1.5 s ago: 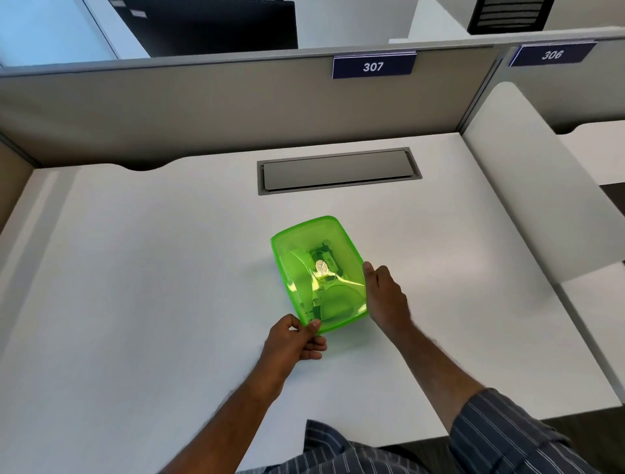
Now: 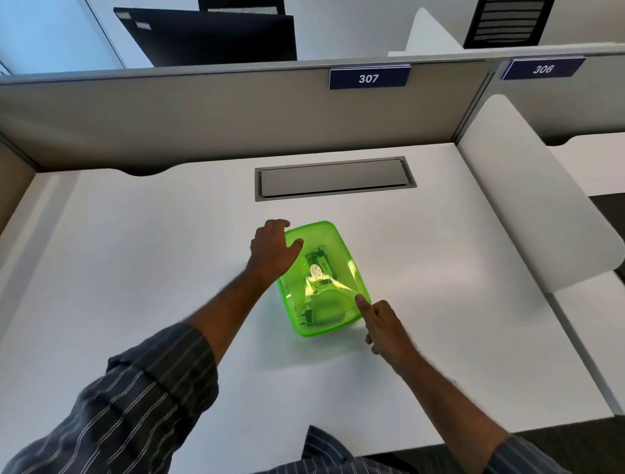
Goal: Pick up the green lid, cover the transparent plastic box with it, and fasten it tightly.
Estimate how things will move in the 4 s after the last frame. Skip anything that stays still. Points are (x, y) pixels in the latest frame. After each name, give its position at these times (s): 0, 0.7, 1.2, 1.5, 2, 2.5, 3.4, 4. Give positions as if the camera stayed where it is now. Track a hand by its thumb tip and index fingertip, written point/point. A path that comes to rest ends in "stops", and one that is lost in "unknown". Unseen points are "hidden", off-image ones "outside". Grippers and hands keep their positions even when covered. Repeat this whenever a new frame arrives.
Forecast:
transparent plastic box with green lid: (321, 280) (319, 283) (315, 296) (316, 302) (313, 284) (298, 232) (295, 201) (295, 201)
left hand: (299, 242)/(287, 228) (296, 245)/(286, 239) (278, 276)/(265, 271) (274, 294)/(260, 289) (270, 282)/(254, 281) (258, 231)/(245, 229) (260, 201)/(249, 201) (259, 200)/(249, 199)
right hand: (359, 298)/(370, 320) (355, 313)/(355, 327) (366, 300)/(372, 312) (366, 293)/(374, 303) (359, 267)/(365, 275) (345, 221)/(343, 222) (339, 192)/(334, 193) (339, 195)/(337, 189)

